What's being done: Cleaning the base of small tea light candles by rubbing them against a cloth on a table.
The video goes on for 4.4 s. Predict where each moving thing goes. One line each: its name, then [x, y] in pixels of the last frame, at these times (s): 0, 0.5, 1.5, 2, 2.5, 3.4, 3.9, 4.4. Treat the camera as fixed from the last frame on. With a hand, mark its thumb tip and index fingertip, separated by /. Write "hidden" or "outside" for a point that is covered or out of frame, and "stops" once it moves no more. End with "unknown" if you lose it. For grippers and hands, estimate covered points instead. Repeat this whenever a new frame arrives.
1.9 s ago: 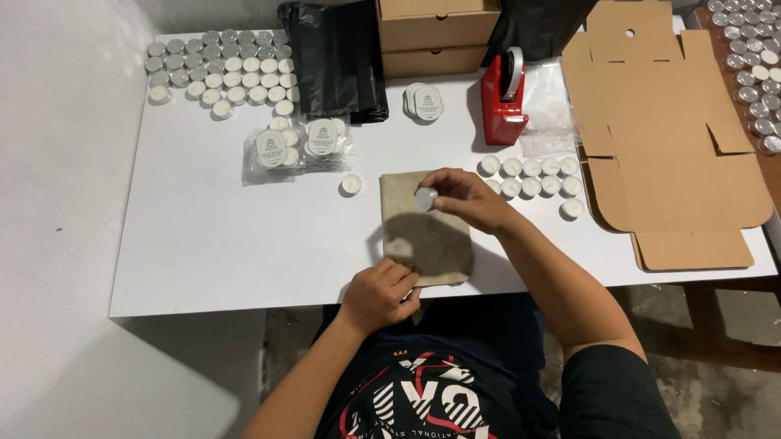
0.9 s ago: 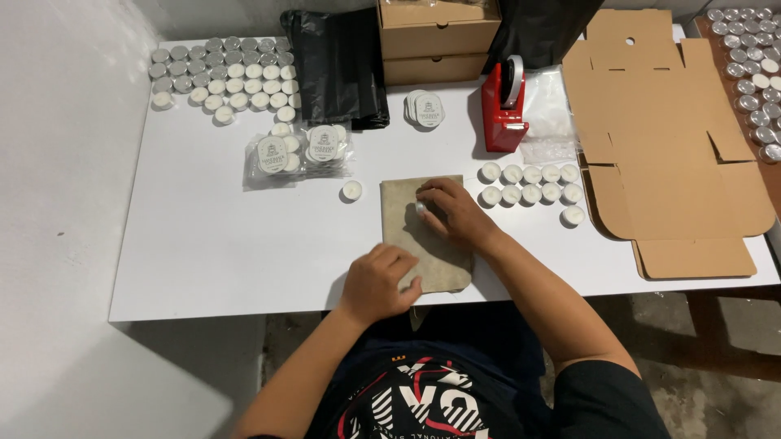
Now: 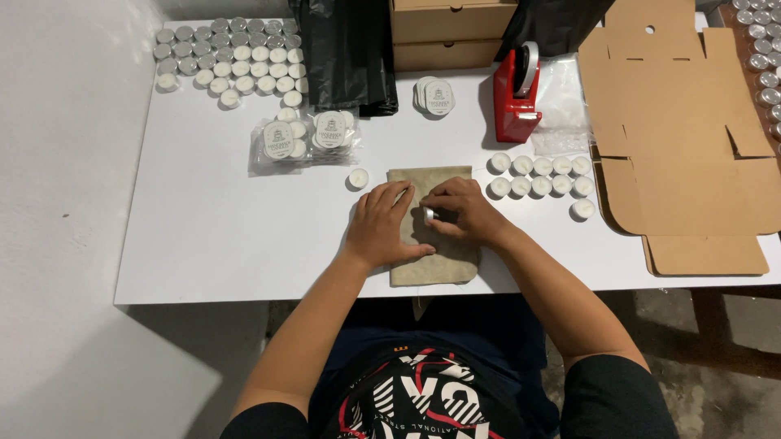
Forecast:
white tea light candle in a metal cup: [430, 213] [428, 197] [428, 193] [426, 192] [433, 185] [422, 194] [421, 199] [422, 208]
right hand: [427, 221]/[425, 205] [427, 207]/[428, 188] [429, 202]/[428, 183] [427, 204]/[426, 185] [434, 198]/[431, 176] [424, 201]/[420, 186] [422, 209]/[421, 190] [420, 215]/[422, 200]

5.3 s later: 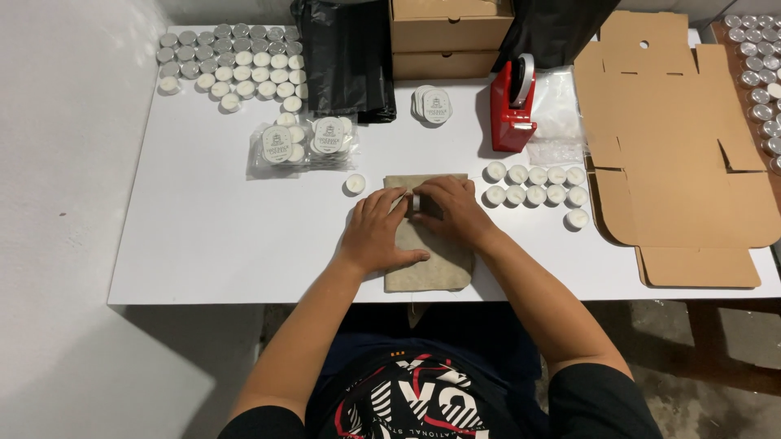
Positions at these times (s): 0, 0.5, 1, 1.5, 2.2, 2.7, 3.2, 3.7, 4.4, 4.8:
white tea light candle in a metal cup: [416, 202] [416, 209] [417, 211] [417, 230] [415, 213] [418, 203] [418, 205] [421, 209] [431, 207] [430, 204]
right hand: [420, 219]/[418, 194] [416, 216]/[412, 201] [419, 220]/[411, 195] [411, 242]/[411, 221] [418, 224]/[417, 202] [418, 218]/[418, 191] [421, 223]/[422, 188] [415, 228]/[416, 192] [421, 222]/[418, 194] [423, 223]/[421, 187]

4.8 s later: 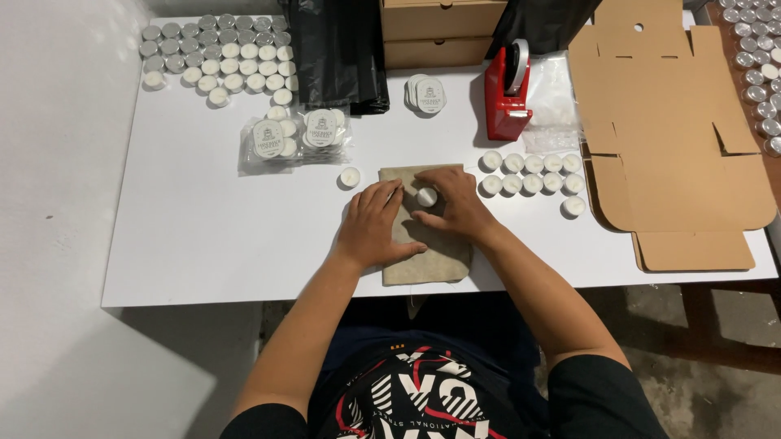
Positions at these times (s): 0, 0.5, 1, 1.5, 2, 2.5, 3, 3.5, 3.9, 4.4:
white tea light candle in a metal cup: [427, 196] [427, 194] [423, 191] [422, 192] [419, 196] [418, 199] [418, 201] stops
right hand: [420, 216]/[417, 179] [428, 204]/[423, 182] [428, 208]/[416, 178] [418, 211]/[412, 176] [422, 209]/[417, 181] [422, 221]/[408, 191] [417, 214]/[415, 184] [422, 224]/[409, 196] [413, 223]/[412, 201] [416, 218]/[415, 195]

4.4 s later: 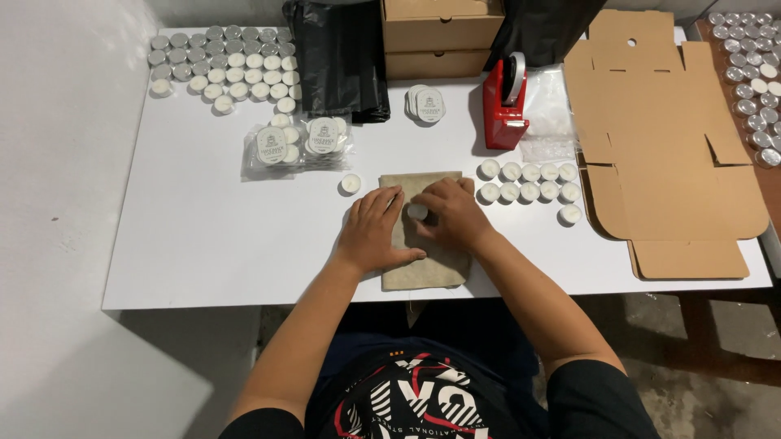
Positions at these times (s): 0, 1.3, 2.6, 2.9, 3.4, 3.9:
white tea light candle in a metal cup: [417, 212] [544, 212] stops
white tea light candle in a metal cup: [350, 184] [355, 200] [398, 226] [401, 169] [435, 192] [412, 203]
left hand: [425, 257]/[401, 196] [357, 213]/[356, 207] [417, 302]/[417, 278] [416, 301]/[416, 279] [413, 299]/[416, 279] [410, 299]/[418, 278]
right hand: [416, 224]/[415, 202] [478, 232]/[486, 227] [401, 238]/[393, 217] [402, 182]/[399, 162] [447, 176]/[417, 192] [416, 212]/[407, 192]

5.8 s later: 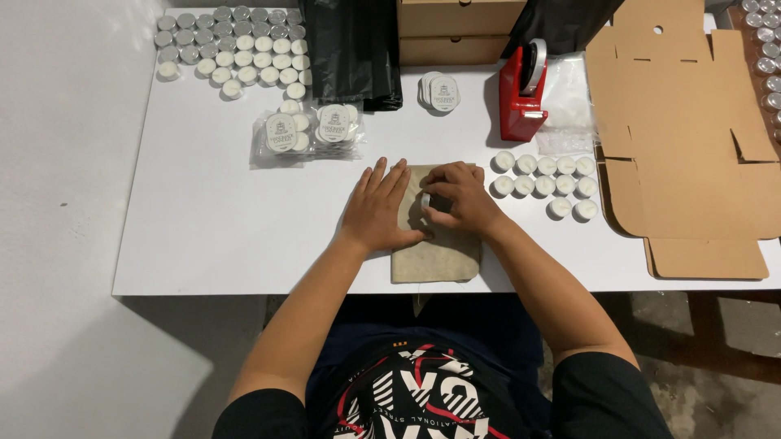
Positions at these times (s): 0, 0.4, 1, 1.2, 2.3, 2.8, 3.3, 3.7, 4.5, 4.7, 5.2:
right hand: [421, 212]/[426, 194] [429, 199]/[427, 177] [424, 208]/[423, 184] [424, 211]/[424, 189] [421, 207]/[422, 192] [421, 221]/[428, 204] [425, 207]/[422, 186] [427, 208]/[427, 178] [422, 208]/[423, 181] [430, 214]/[420, 191] [427, 213]/[425, 176]

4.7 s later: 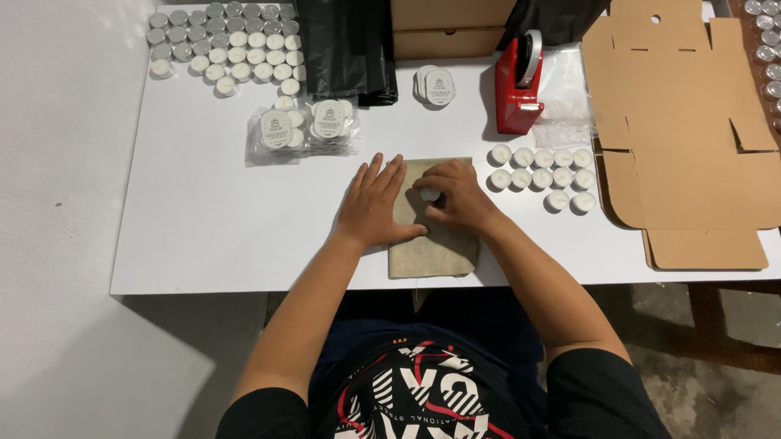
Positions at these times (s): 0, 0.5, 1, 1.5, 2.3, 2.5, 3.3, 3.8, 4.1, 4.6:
right hand: [427, 209]/[416, 186] [424, 208]/[421, 171] [426, 200]/[424, 171] [430, 204]/[422, 177] [425, 215]/[415, 179] [429, 213]/[415, 182] [422, 209]/[420, 172] [427, 214]/[416, 186] [423, 208]/[419, 188] [426, 217]/[414, 183]

